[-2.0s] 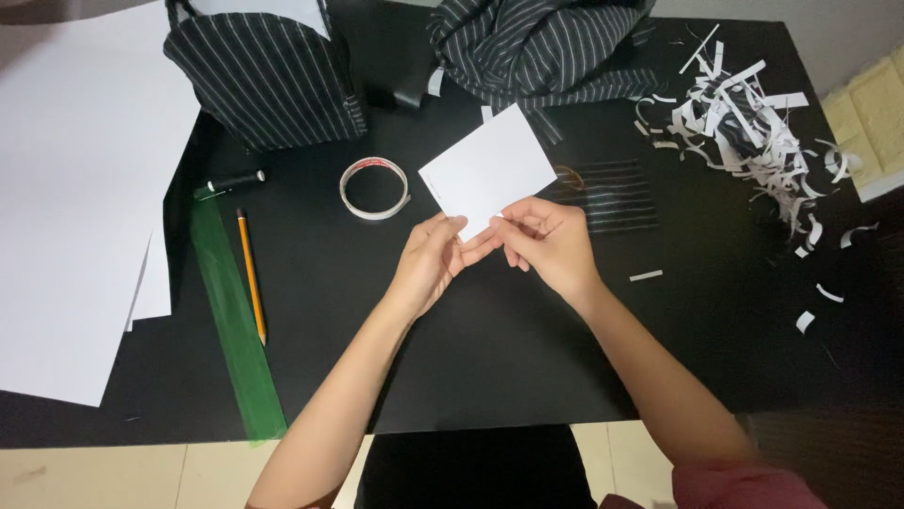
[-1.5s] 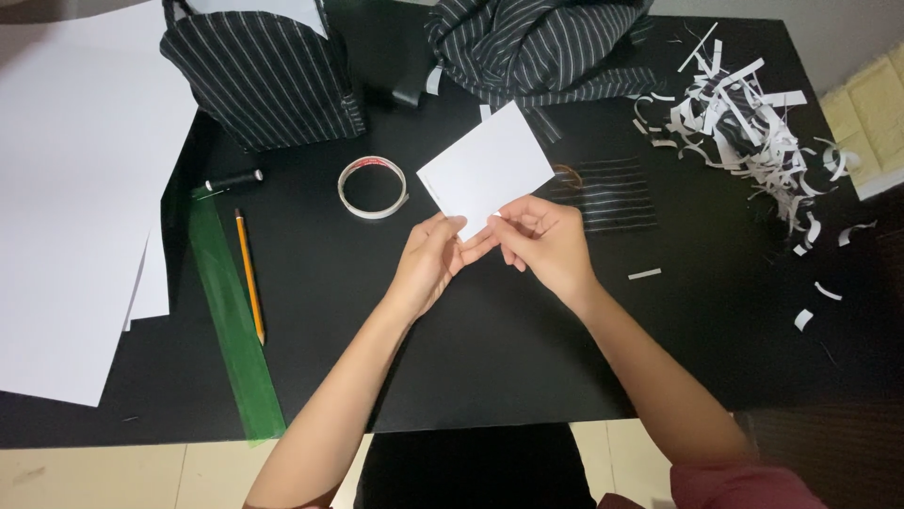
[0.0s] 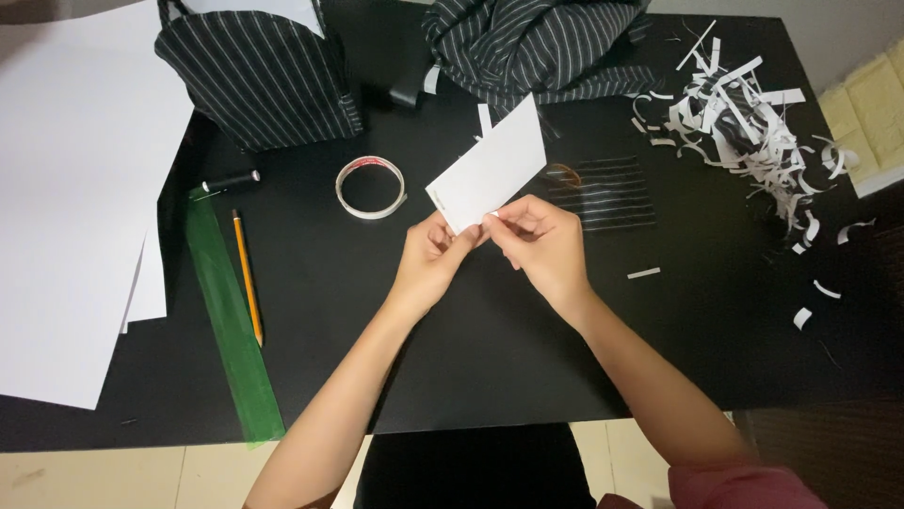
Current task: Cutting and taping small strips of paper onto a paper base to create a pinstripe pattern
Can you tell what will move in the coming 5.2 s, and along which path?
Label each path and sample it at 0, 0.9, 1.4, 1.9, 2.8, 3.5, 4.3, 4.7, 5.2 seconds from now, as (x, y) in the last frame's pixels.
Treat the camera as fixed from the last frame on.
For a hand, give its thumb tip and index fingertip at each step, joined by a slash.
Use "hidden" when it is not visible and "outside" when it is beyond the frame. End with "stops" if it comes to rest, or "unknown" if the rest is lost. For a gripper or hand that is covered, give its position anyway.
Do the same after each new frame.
small white paper card: (487, 167) (488, 168) (343, 108) (372, 121) (418, 151) (452, 152) (487, 174) (496, 217) (500, 217)
narrow white tape strip: hidden hidden (484, 152) (476, 148) (484, 121) (493, 156) (508, 217) (503, 225) (475, 244)
left hand: (475, 228)/(481, 222) (475, 220)/(475, 207) (368, 173)/(372, 163) (388, 179)/(400, 174) (414, 197)/(419, 196) (434, 193)/(435, 192) (458, 207)/(463, 196) (462, 230)/(482, 231) (482, 236)/(491, 242)
right hand: (490, 222)/(492, 221) (512, 198)/(525, 214) (601, 144)/(595, 146) (477, 152)/(481, 142) (505, 113)/(503, 116) (542, 181)/(541, 187) (510, 210)/(519, 202) (502, 237)/(519, 229) (494, 245)/(496, 241)

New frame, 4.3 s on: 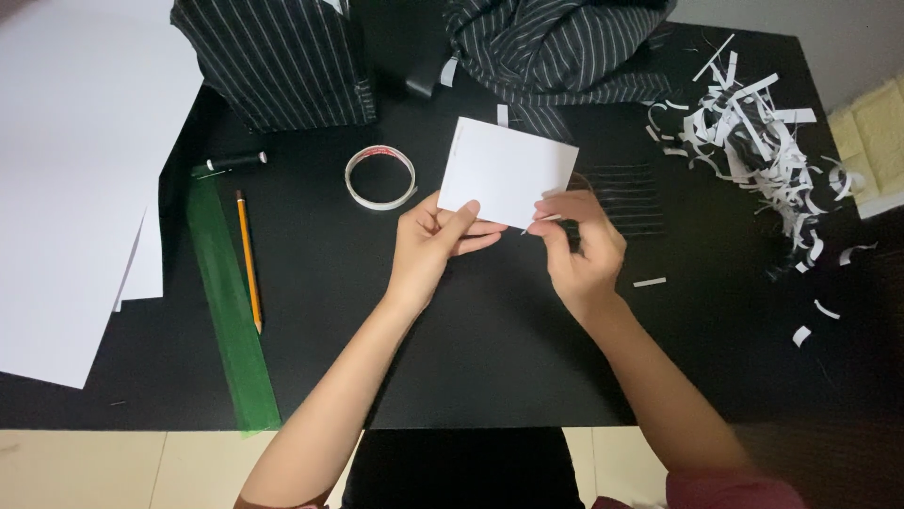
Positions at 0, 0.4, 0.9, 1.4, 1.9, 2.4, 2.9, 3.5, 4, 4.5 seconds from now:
small white paper card: (506, 174) (514, 219) (520, 219) (493, 180) (490, 158) (509, 170) (510, 172) (507, 175) (472, 152) (508, 172)
narrow white tape strip: (540, 222) (534, 230) (504, 247) (504, 225) (505, 208) (502, 217) (504, 217) (505, 218) hidden hidden
left hand: (475, 206)/(480, 194) (477, 230)/(498, 232) (500, 237)/(508, 244) (482, 229)/(483, 218) (463, 205)/(479, 186) (481, 219)/(503, 199) (491, 225)/(503, 200) (488, 225)/(497, 209) (462, 204)/(465, 183) (485, 219)/(429, 152)
right hand: (529, 213)/(539, 205) (518, 239)/(538, 233) (510, 248)/(514, 244) (496, 244)/(503, 213) (521, 215)/(512, 218) (512, 223)/(507, 224) (511, 220)/(506, 226) (509, 227)/(504, 230) (533, 200)/(533, 220) (518, 213)/(522, 222)

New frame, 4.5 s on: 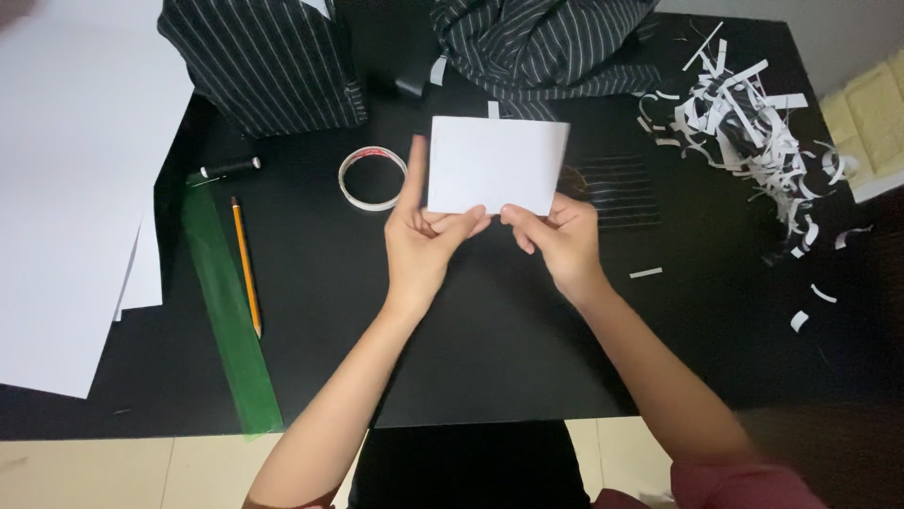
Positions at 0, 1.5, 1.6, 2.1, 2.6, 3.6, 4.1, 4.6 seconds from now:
small white paper card: (496, 167) (452, 271) stops
roll of white tape: (373, 178) (453, 212) (450, 212) (434, 200) (379, 198) (435, 208) (432, 205) (388, 177)
scissors with black and orange handles: (526, 171) (526, 171) (526, 171) (526, 171) (542, 171) (495, 235) (508, 230) (565, 178)
left hand: (474, 215)/(416, 150) (497, 229)/(481, 205) (496, 228)/(479, 214) (426, 182)/(430, 189) (383, 182)/(384, 171) (448, 198)/(447, 194) (449, 198)/(447, 196) (356, 173)/(367, 157)
right hand: (508, 208)/(512, 217) (510, 208)/(512, 206) (511, 210)/(511, 207) (538, 200)/(572, 178) (547, 197)/(565, 189) (485, 272)/(514, 262) (494, 264)/(524, 260) (540, 217)/(544, 228)

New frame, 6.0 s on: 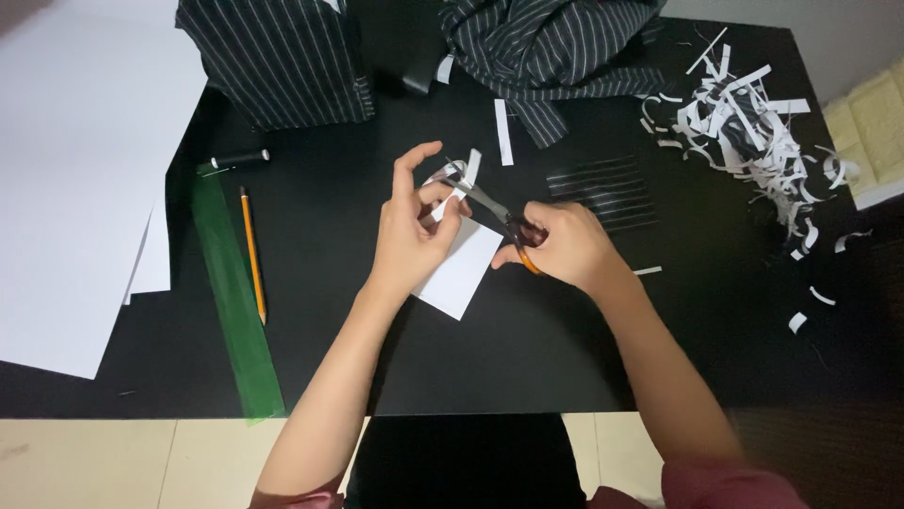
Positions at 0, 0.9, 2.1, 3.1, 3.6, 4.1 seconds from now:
roll of white tape: (444, 192) (362, 174) stops
scissors with black and orange handles: (506, 218) (502, 219) (483, 231) (483, 230) (480, 233) (495, 232)
narrow white tape strip: (472, 167) (457, 194) (444, 170) (441, 171) stops
left hand: (459, 205)/(437, 146) (439, 186)/(449, 187) (445, 180)/(449, 173) (444, 180)/(444, 175) (443, 180)/(445, 176) (436, 172)/(440, 174)
right hand: (494, 260)/(537, 241) (530, 235)/(529, 202) (471, 267)/(489, 270) (465, 261)/(497, 273) (465, 267)/(496, 277) (472, 256)/(506, 263)

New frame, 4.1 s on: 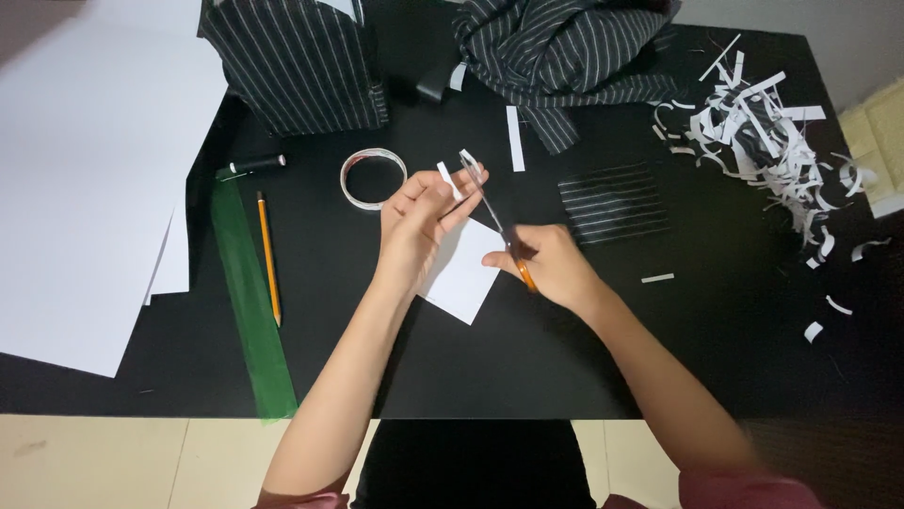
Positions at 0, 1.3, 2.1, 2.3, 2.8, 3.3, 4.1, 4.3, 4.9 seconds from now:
small white paper card: (462, 270) (462, 270) (462, 270) (462, 270) (507, 270) stops
scissors with black and orange handles: (506, 239) (548, 182) stops
narrow white tape strip: (448, 178) (459, 191) (502, 224) (550, 172) (504, 218) (494, 224) (493, 225) (494, 225) hidden
narrow white tape strip: (470, 161) (365, 128) (472, 176) (442, 143) (454, 167) (466, 169) (470, 175) (474, 176) (480, 180)
left hand: (449, 180)/(453, 183) (452, 182)/(361, 130) (494, 220)/(473, 173) (451, 224)/(439, 146) (484, 251)/(452, 171) (478, 259)/(463, 174) (475, 257)/(472, 181) (473, 255)/(474, 181) (471, 258)/(479, 187)
right hand: (483, 263)/(517, 269) (560, 211)/(582, 179) (523, 228)/(509, 231) (571, 190)/(555, 190) (516, 221)/(514, 227) (507, 220)/(508, 232) (502, 223)/(506, 231) (500, 227)/(506, 228) (512, 230)/(527, 240)

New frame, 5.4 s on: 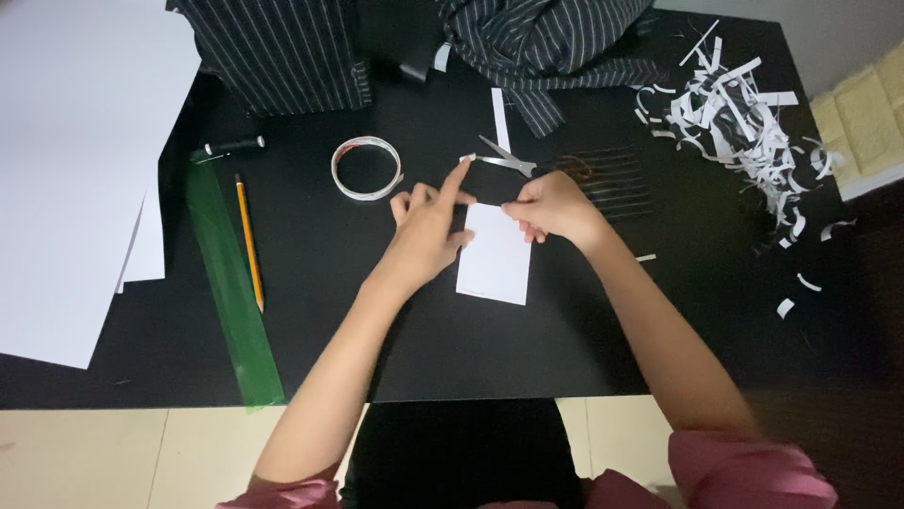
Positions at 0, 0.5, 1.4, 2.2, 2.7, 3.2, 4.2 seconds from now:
narrow white tape strip: (468, 158) (503, 165) (517, 196) (518, 208) (518, 209) hidden hidden
left hand: (468, 241)/(466, 163) (482, 218)/(501, 166) (507, 257)/(490, 204) (513, 255)/(505, 211) (512, 256)/(503, 211) (514, 254)/(504, 210) (389, 185)/(383, 175)
right hand: (506, 211)/(517, 222) (523, 181)/(512, 172) (531, 196)/(532, 200) (528, 208)/(529, 207) (527, 208)/(528, 208) (534, 195)/(550, 192) (555, 185)/(564, 161)

